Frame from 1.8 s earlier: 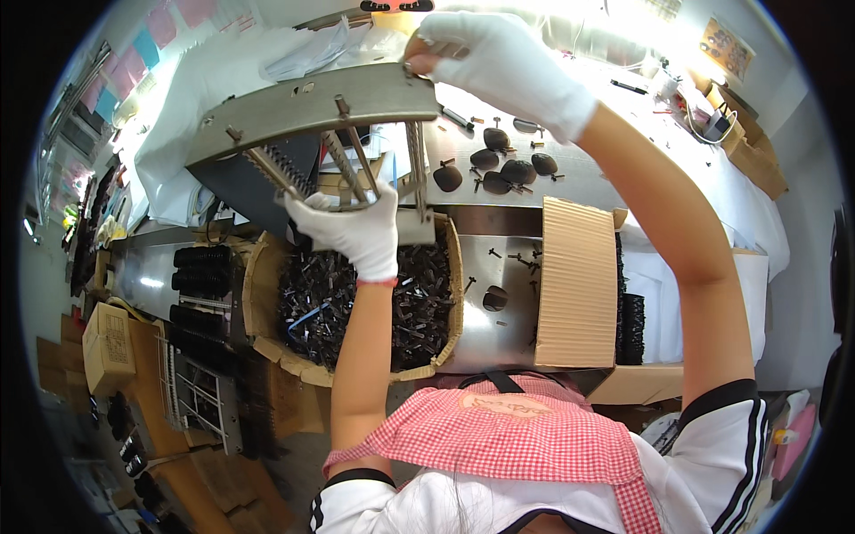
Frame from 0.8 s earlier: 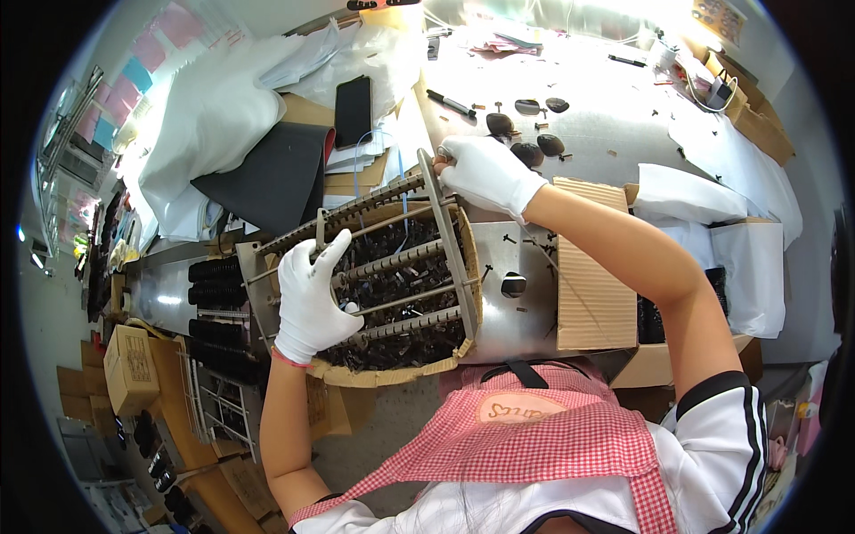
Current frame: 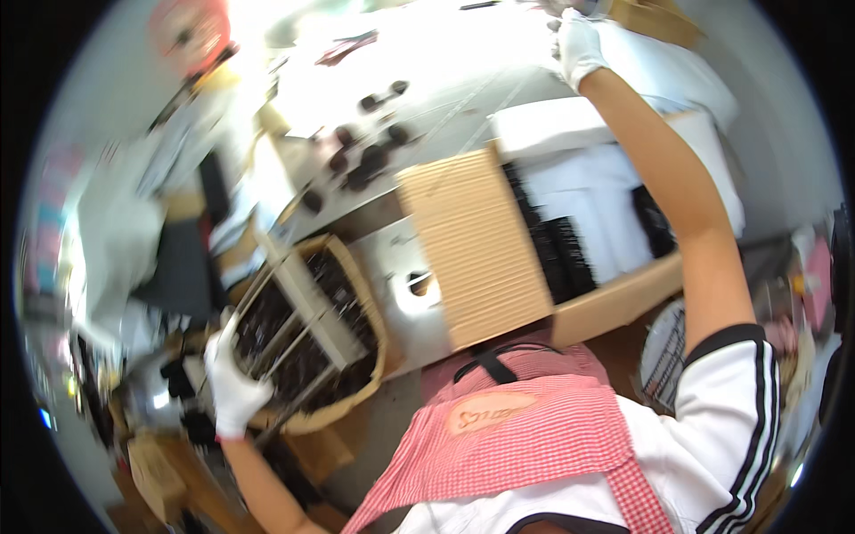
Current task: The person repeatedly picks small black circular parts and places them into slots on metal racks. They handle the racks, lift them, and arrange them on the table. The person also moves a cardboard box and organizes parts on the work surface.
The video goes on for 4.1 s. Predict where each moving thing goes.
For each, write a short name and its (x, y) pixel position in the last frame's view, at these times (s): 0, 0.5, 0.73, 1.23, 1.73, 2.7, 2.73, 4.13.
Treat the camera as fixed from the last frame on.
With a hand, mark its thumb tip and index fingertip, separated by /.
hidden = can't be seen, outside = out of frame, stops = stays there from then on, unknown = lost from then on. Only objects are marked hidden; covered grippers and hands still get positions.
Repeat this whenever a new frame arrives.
empty metal rack: (287, 336) (368, 282) (443, 243) (574, 132) hidden hidden hidden hidden
clear plastic strips: (474, 96) (738, 141) hidden hidden hidden hidden hidden hidden
left hand: (262, 372)/(235, 318) (343, 339)/(315, 238) (413, 303)/(382, 203) (507, 168)/(458, 46) (472, 113)/(473, 27) (376, 282)/(360, 257) (369, 273)/(351, 247) (369, 242)/(370, 212)
right hand: (568, 14)/(553, 22) (788, 161)/(788, 163) (723, 125)/(724, 137) (677, 142)/outside unknown

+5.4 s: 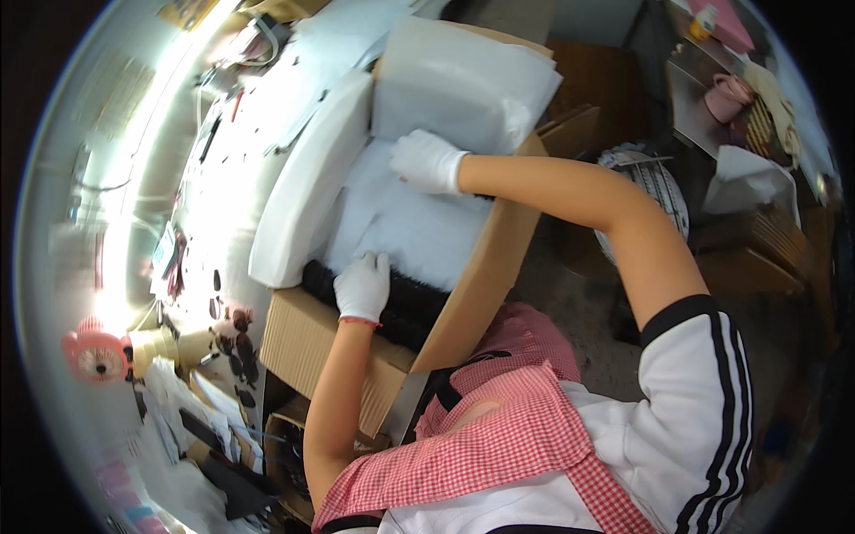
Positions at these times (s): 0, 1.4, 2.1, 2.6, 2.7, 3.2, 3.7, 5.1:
metal rack loaded with dark lenses: outside outside outside outside outside outside (160, 410) (226, 191)
left hand: (383, 254)/(373, 266) outside outside outside outside outside (108, 464)/(115, 464) (287, 276)/(283, 260)
right hand: (408, 174)/(412, 170) (292, 452)/(287, 463) outside outside outside outside (60, 311)/(68, 339) (299, 162)/(295, 153)

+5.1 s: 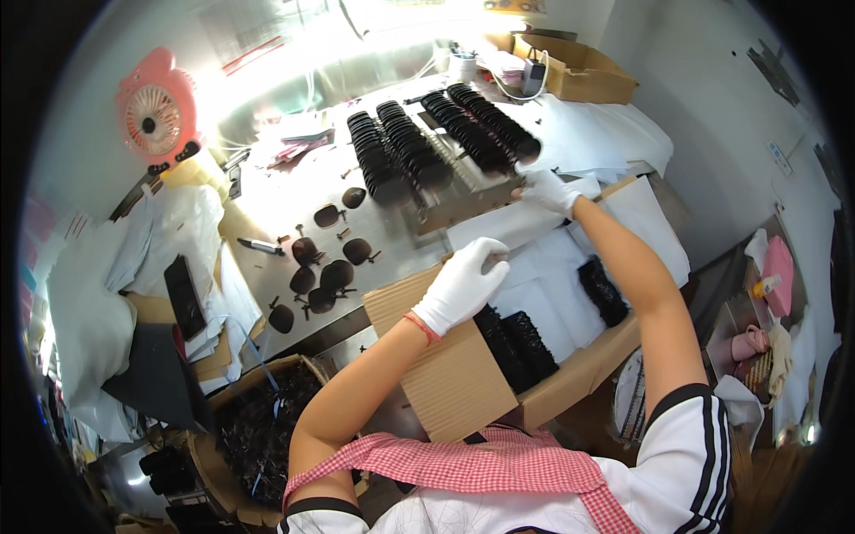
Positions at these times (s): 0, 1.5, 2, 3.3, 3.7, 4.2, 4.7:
metal rack loaded with dark lenses: (441, 150) (423, 162) stops
stack of dark lenses: hidden (503, 237) (473, 214) hidden (464, 252) (470, 213) (477, 214)
left hand: (503, 266)/(501, 251) (489, 206)/(501, 206) (483, 215)/(479, 213) (349, 252)/(335, 247) (416, 230)/(439, 220) (483, 207)/(478, 207) (491, 211)/(488, 214)
right hand: (515, 194)/(512, 184) (508, 227)/(494, 192) (482, 166)/(464, 146) (476, 221)/(456, 203) (472, 243)/(458, 217) (475, 132)/(473, 119) (460, 146)/(446, 130)

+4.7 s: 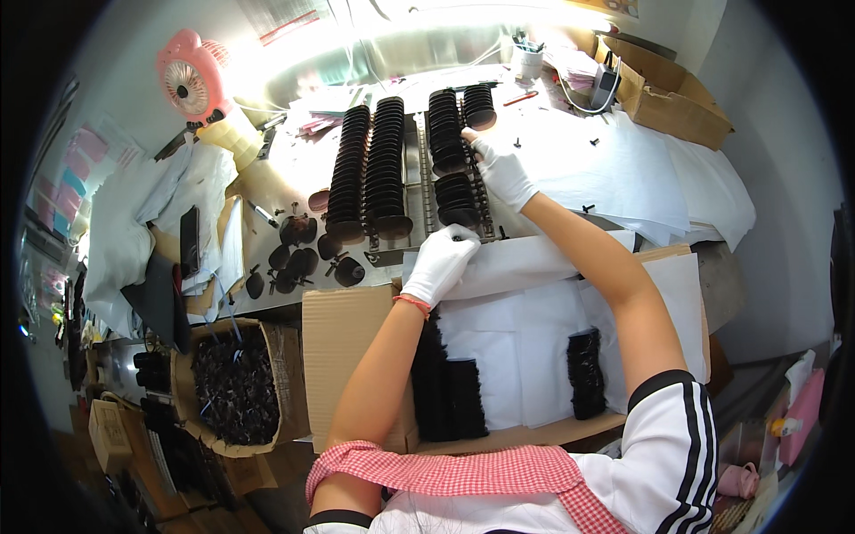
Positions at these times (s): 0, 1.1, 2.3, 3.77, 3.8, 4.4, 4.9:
stack of dark lenses: (460, 239) (457, 247) (458, 253) (428, 260) (432, 261) (464, 260) (448, 268)
left hand: (474, 240)/(477, 242) (476, 245)/(478, 242) (469, 234)/(476, 230) (402, 231)/(418, 228) (414, 230)/(426, 227) (480, 256)/(475, 234) (438, 241)/(446, 221)
right hand: (477, 153)/(461, 131) (480, 125)/(478, 103) (481, 121)/(472, 105) (457, 195)/(448, 162) (472, 158)/(467, 135) (466, 111)/(457, 94) (472, 131)/(459, 114)

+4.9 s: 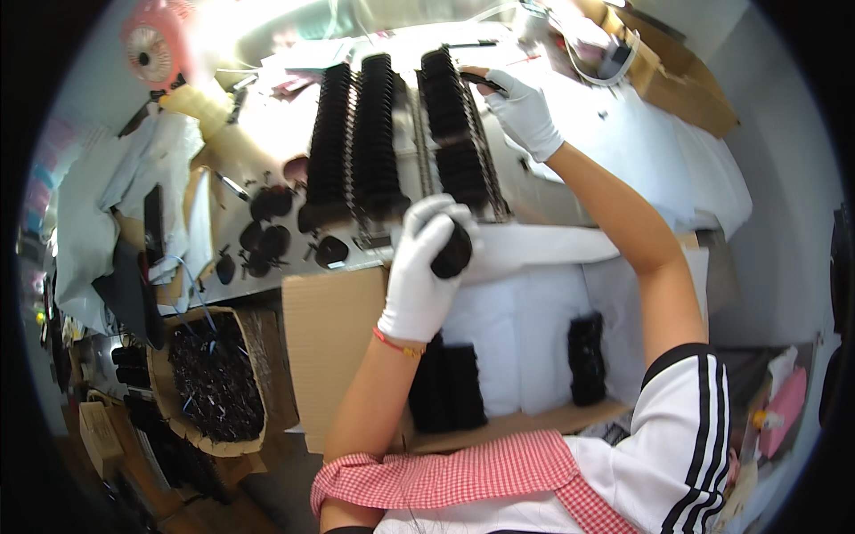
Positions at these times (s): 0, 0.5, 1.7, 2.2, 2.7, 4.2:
stack of dark lenses: (452, 251) (546, 293) (584, 316) stops
left hand: (441, 221)/(450, 195) (550, 296)/(551, 263) (523, 265)/(539, 233) (453, 265)/(438, 243) (426, 269)/(416, 243) (378, 188)/(381, 178)
right hand: (479, 92)/(465, 71) (547, 313)/(547, 270) (573, 260)/(585, 227) (577, 246)/(585, 213) (553, 245)/(552, 217) (433, 163)/(390, 128)

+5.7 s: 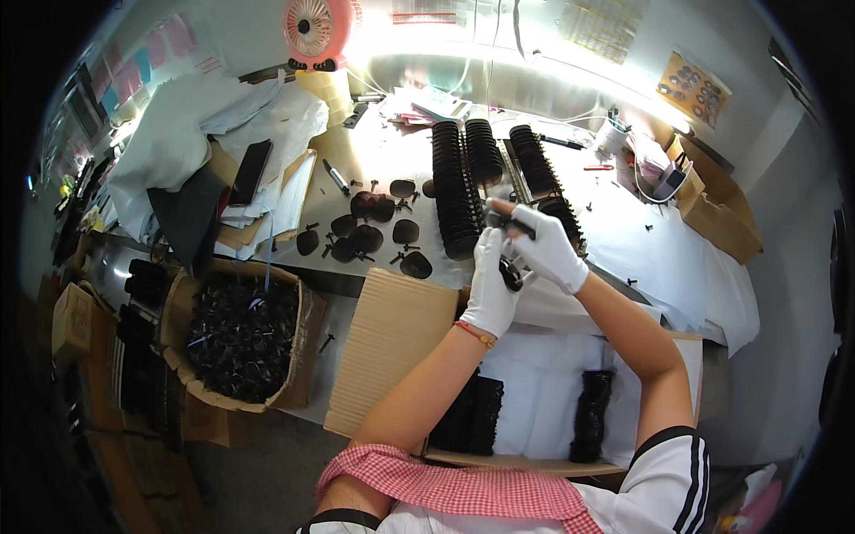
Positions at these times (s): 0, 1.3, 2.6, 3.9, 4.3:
stack of dark lenses: (510, 274) (516, 268) (529, 266) (528, 323) (514, 313)
left hand: (498, 233)/(509, 230) (518, 244)/(518, 234) (536, 277)/(534, 275) (544, 321)/(550, 301) (533, 318)/(530, 289)
right hand: (509, 233)/(494, 209) (501, 189)/(484, 165) (463, 166)/(444, 145) (455, 147)/(451, 139) (460, 140)/(446, 125)

